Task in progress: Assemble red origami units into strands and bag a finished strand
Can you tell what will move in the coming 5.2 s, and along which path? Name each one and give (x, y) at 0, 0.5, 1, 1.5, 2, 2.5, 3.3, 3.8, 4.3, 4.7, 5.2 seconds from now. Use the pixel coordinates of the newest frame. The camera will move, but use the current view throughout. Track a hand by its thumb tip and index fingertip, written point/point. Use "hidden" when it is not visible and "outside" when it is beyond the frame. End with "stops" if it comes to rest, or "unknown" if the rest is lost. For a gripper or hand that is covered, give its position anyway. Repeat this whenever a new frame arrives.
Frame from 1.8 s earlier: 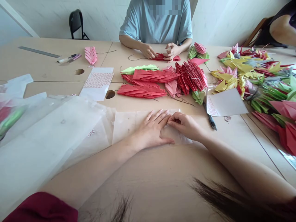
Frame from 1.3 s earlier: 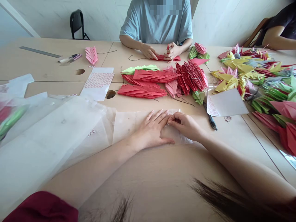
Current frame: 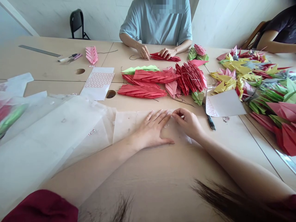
right hand: (174, 115)/(173, 117) (226, 114)/(225, 116) (227, 121)/(225, 120) (228, 118)/(228, 118) (227, 120)/(225, 120) (228, 129)/(226, 123) (182, 136)/(172, 129) (181, 125)/(179, 126) (177, 123)/(175, 125) stops

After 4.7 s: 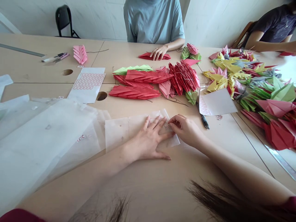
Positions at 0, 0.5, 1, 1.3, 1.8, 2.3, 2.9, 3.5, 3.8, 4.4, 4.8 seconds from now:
right hand: (172, 124)/(169, 125) (170, 124)/(170, 128) (169, 124)/(170, 127) (170, 125)/(170, 127) (171, 126)/(167, 125) (169, 125)/(169, 127) (170, 126)/(170, 128) (171, 127)/(170, 129) (184, 120)/(184, 122) (218, 117)/(221, 119) (219, 116)/(224, 118)

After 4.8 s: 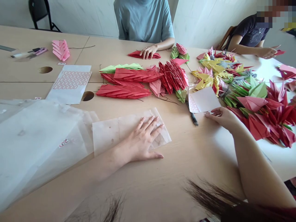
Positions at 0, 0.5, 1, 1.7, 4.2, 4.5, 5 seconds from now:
translucent plastic bag: (131, 133) (131, 133) (135, 130) (136, 141) (15, 160) stops
red origami strand: (123, 91) (123, 91) (123, 91) (123, 91) (149, 121) (149, 122) (139, 118)
left hand: (165, 158)/(164, 126) (164, 159)/(168, 130) (161, 141)/(157, 117) (137, 144)/(132, 126) (139, 129)/(143, 112) (139, 128)/(145, 113) (140, 125)/(141, 106)
right hand: (206, 114)/(211, 116) (208, 112)/(216, 120) (203, 114)/(201, 115) (130, 95)/(130, 84) (156, 181)/(146, 179) (159, 134)/(156, 110) (162, 128)/(158, 111)

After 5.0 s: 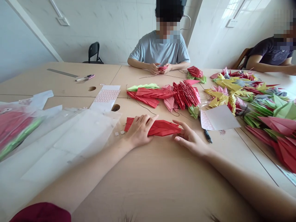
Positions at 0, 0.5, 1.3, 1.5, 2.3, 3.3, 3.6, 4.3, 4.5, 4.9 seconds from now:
red origami strand: (155, 127) (156, 131) (154, 128) (156, 140) (181, 120) (168, 122) (167, 123) (177, 132) (177, 132) (174, 131)
left hand: (155, 133)/(158, 117) (156, 139)/(162, 121) (155, 122)/(170, 127) (161, 129)/(176, 140) (165, 132)/(168, 138) (148, 122)/(151, 120) (150, 123)/(153, 120) (161, 137)/(169, 135) (164, 139)/(169, 137) (161, 137)/(166, 135)
right hand: (175, 137)/(172, 123) (193, 120)/(193, 118) (200, 115)/(191, 116) (181, 126)/(181, 136) (184, 119)/(193, 129) (175, 134)/(184, 145) (180, 136)/(187, 137) (175, 139)/(170, 136) (177, 138)/(171, 138) (179, 135)/(175, 133)

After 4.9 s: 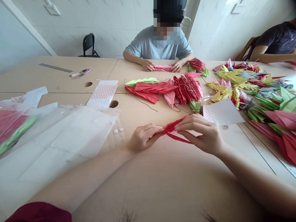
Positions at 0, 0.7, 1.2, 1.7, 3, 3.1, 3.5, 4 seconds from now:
left hand: (162, 135)/(166, 132) (164, 141)/(168, 139) (165, 144)/(165, 148) (164, 141)/(165, 142) (163, 139)/(168, 139) (161, 136)/(166, 137) (155, 131)/(159, 131) (163, 135)/(165, 135)
right hand: (181, 132)/(176, 130) (175, 139)/(172, 140) (172, 143)/(171, 144) (179, 137)/(177, 133) (175, 137)/(172, 137) (178, 133)/(176, 134) (181, 131)/(181, 124) (174, 134)/(173, 134)

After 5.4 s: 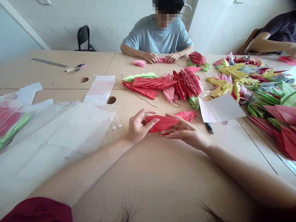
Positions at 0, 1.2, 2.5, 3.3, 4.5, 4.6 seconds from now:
left hand: (158, 121)/(155, 114) (152, 115)/(157, 115) (142, 114)/(135, 120) (146, 107)/(144, 113) (159, 123)/(156, 121) (159, 123)/(156, 121)
right hand: (174, 134)/(167, 116) (178, 125)/(179, 124) (172, 129)/(176, 110) (171, 130)/(175, 112) (180, 122)/(180, 121) (180, 122)/(180, 121)

